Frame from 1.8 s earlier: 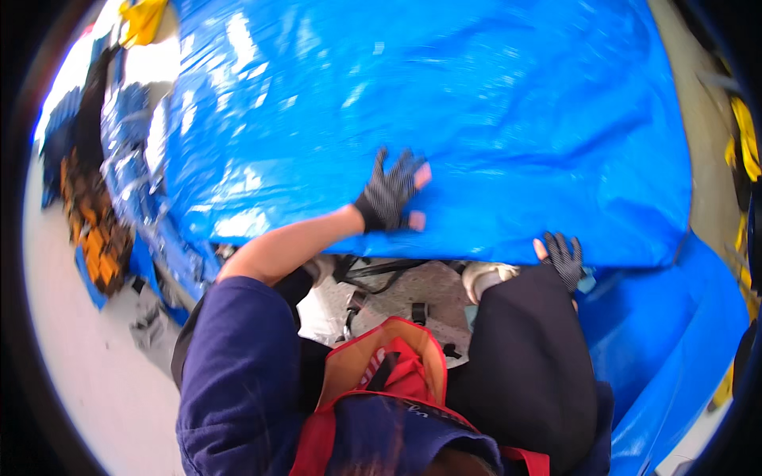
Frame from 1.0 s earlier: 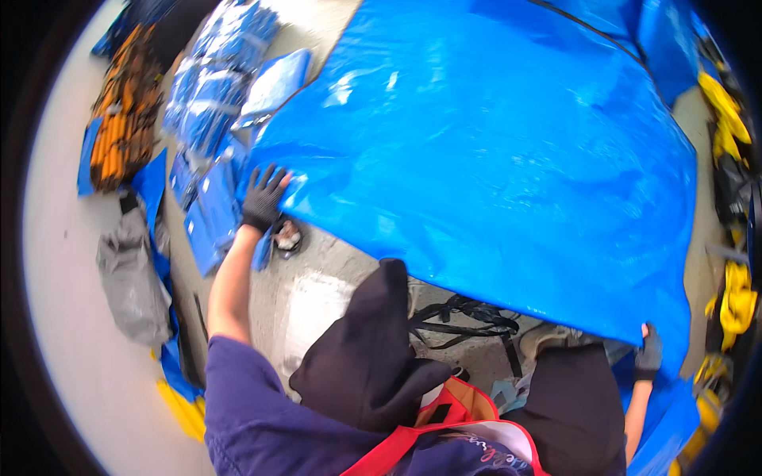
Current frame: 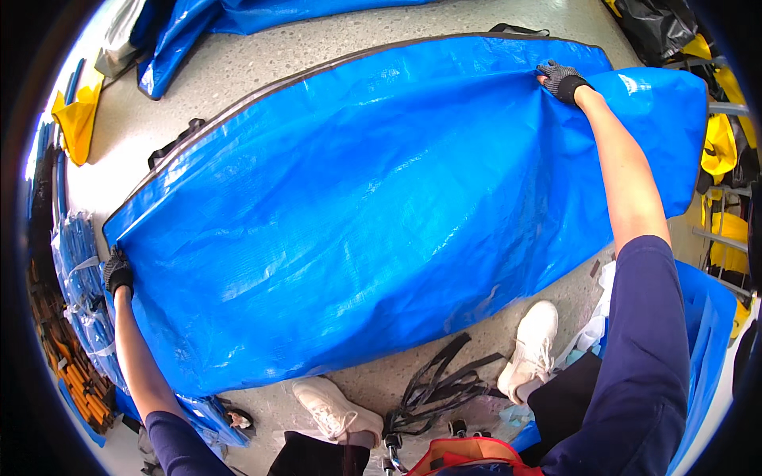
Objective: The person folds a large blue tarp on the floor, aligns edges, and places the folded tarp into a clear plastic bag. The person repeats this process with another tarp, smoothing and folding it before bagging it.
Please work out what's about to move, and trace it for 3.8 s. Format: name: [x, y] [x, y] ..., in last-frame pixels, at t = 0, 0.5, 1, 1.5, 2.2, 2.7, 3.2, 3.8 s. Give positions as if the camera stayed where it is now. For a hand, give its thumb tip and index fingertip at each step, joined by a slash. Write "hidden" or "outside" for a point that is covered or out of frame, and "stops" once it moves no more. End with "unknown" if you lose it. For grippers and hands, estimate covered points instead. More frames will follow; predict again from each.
blue tarp with black trim and straps: [381, 214] [380, 194] [379, 189] [400, 155] [451, 183] [375, 213] [299, 271] [380, 249]
left hand: [120, 250]/[116, 245] [121, 231]/[116, 222] [210, 147]/[199, 120] [139, 145]/[124, 120] [221, 335]/[239, 305] [236, 352]/[252, 334] [276, 365]/[294, 345] [301, 350]/[314, 319]
right hand: [537, 77]/[537, 66] [515, 43]/[514, 34] [520, 37]/[507, 27] [608, 16]/[595, 4] [540, 257]/[527, 239] [556, 257]/[568, 225] [644, 314]/[642, 307] [449, 324]/[437, 309]

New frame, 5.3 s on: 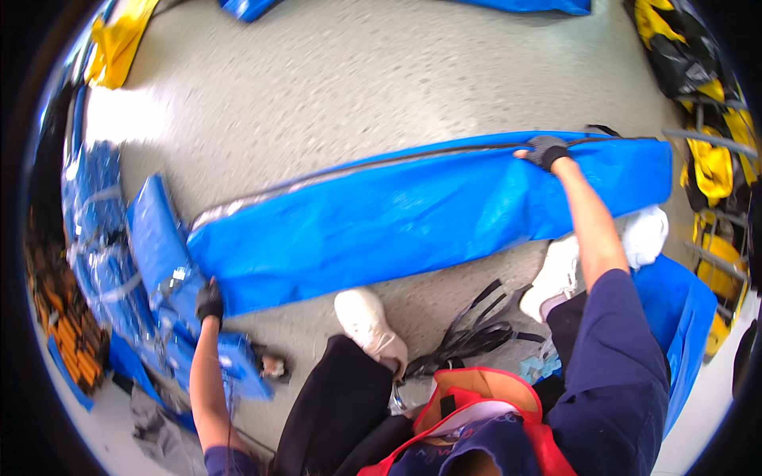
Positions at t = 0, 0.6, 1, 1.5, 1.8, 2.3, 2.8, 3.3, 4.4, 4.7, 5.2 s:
blue tarp with black trim and straps: [417, 217] [457, 214] [493, 202] [556, 176] [562, 165] [574, 166] [593, 161] [517, 190] [505, 202] [403, 236] [394, 230]
left hand: [215, 278]/[214, 283] [232, 307]/[233, 313] [311, 251]/[283, 236] [518, 216]/[515, 183] [556, 198]/[554, 166] [563, 201]/[560, 168] [567, 195]/[568, 164] [577, 182]/[568, 160] [527, 160]/[510, 129] [239, 280]/[239, 271] [441, 277]/[419, 257]
right hand: [514, 156]/[529, 149] [516, 147]/[524, 146] [502, 144]/[513, 138] [611, 148]/[617, 130] [580, 132]/[588, 117] [583, 153]/[582, 128] [616, 141]/[623, 126] [600, 178]/[607, 192] [555, 234]/[568, 208] [391, 279]/[383, 263] [393, 271]/[391, 255]

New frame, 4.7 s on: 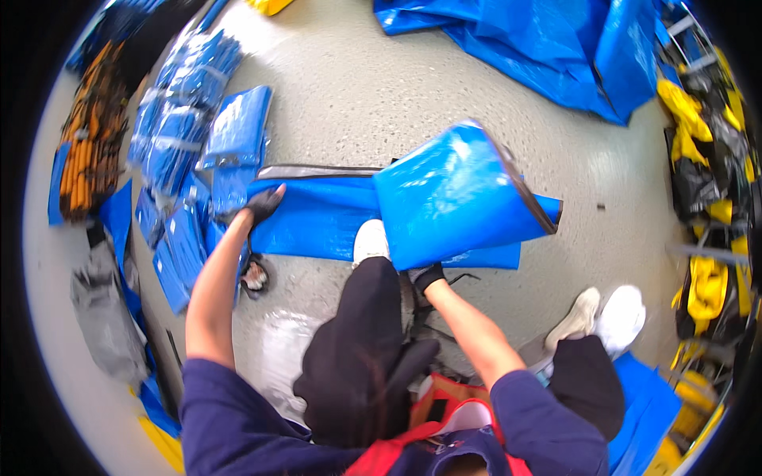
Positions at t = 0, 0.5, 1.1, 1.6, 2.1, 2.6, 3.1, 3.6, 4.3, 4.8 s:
blue tarp with black trim and straps: [417, 214] [412, 207] [371, 216] [395, 213] [444, 240] [435, 236] [432, 233] [424, 234] [413, 244] [444, 253]
left hand: [284, 185]/[281, 188] [435, 235]/[425, 216] [258, 229]/[250, 219] [254, 207]/[250, 206] [346, 198]/[338, 190] [344, 230]/[344, 224] [344, 229]/[335, 229] [344, 238]/[336, 229] [461, 251]/[458, 227] [440, 219]/[430, 207]
right hand: [394, 241]/[394, 228] [394, 253]/[398, 241] [428, 263]/[428, 237] [513, 213]/[521, 223] [535, 255]/[555, 248] [446, 218]/[479, 196] [375, 195]/[374, 166] [383, 192]/[387, 168] [345, 196]/[342, 197] [380, 189]/[378, 187]

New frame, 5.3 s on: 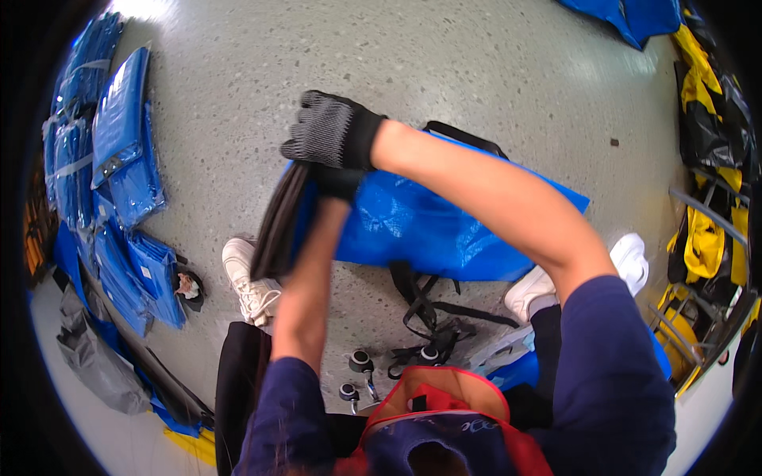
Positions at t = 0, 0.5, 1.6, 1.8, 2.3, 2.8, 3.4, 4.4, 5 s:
blue tarp with black trim and straps: [423, 220] [446, 219] [476, 214] [466, 214] [467, 211] [442, 209] [437, 205] [387, 202] outside
left hand: [376, 145]/[359, 112] [357, 267]/[354, 251] [505, 195]/[510, 166] [509, 256]/[506, 224] [521, 221]/[526, 191] [441, 195]/[447, 158] [450, 218]/[450, 185] [366, 257]/[363, 260] outside/[334, 466]
right hand: [307, 146]/[301, 145] [414, 192]/[407, 189] [548, 231]/[571, 220] [550, 227]/[574, 217] [524, 261]/[553, 227] [437, 222]/[461, 187] [489, 239]/[512, 224] [365, 192]/[349, 137] outside/[483, 421]

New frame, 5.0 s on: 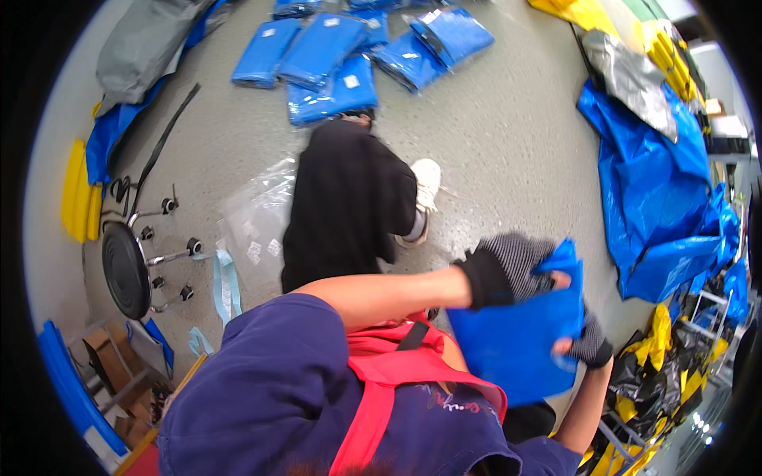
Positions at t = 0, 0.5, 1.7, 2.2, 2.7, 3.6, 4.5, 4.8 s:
blue tarp with black trim and straps: [518, 333] [539, 288] [559, 90] [374, 163] [384, 161] [372, 190] [359, 172] [485, 86]
clear plastic bag: [262, 220] [262, 220] [262, 220] [262, 220] [275, 203] [276, 188] [287, 127] outside
left hand: [556, 282]/[539, 259] [342, 124]/[341, 125] [430, 219]/[437, 222] [328, 200]/[309, 188] [334, 193]/[320, 179] [317, 184]/[309, 183] [329, 200]/[318, 195] [361, 37]/[406, 39]
right hand: [550, 345]/[554, 298] [574, 287]/[577, 254] [570, 74]/[575, 69] [381, 138]/[383, 134] [388, 137]/[392, 132] [339, 175]/[342, 164] [351, 144]/[357, 141] [541, 68]/[537, 60]

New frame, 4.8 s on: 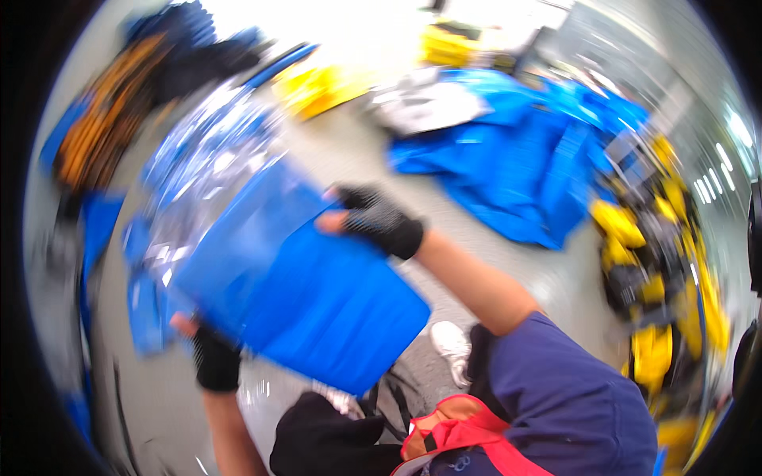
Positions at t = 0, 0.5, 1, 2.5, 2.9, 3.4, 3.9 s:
blue tarp with black trim and straps: [304, 286] [496, 400] [470, 404] [571, 427] [489, 413] stops
clear plastic bag: [226, 208] [586, 347] [537, 415] [680, 440] [548, 428] [528, 433] [532, 434]
thin clear adhesive backing strip: hidden hidden hidden hidden [473, 301] [466, 305] [522, 182]
left hand: [192, 314]/[224, 278] [463, 367]/[443, 352] [481, 405]/[461, 389] [553, 397]/[524, 390] [393, 297]/[404, 297] [400, 320]/[408, 313] [413, 326]/[414, 317]
right hand: [331, 235]/[326, 221] [580, 405]/[552, 359] [521, 437]/[511, 392] [644, 313]/[612, 323] [531, 289]/[525, 281] [414, 320]/[418, 308] [563, 136]/[562, 140]

